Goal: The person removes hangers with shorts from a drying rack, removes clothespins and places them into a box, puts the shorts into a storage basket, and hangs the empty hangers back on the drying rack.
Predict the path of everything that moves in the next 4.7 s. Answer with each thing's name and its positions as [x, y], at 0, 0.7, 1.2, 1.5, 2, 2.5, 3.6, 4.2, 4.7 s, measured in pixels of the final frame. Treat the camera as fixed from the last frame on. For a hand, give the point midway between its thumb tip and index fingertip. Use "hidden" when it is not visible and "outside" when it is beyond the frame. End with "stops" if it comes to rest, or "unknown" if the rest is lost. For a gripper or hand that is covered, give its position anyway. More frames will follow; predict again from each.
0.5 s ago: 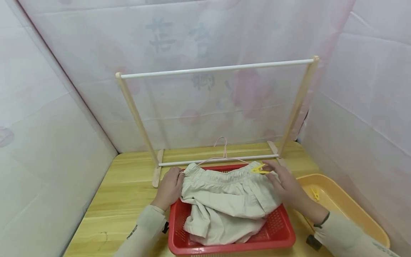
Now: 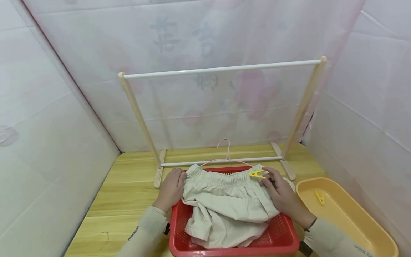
yellow clothespin: [258, 174] [260, 176] [260, 178] [260, 178] [264, 174] [296, 167] [310, 204] stops
right hand: [270, 175] [271, 175] [272, 174] [272, 175] [276, 173] [307, 168] [321, 187] [270, 171] [274, 174]

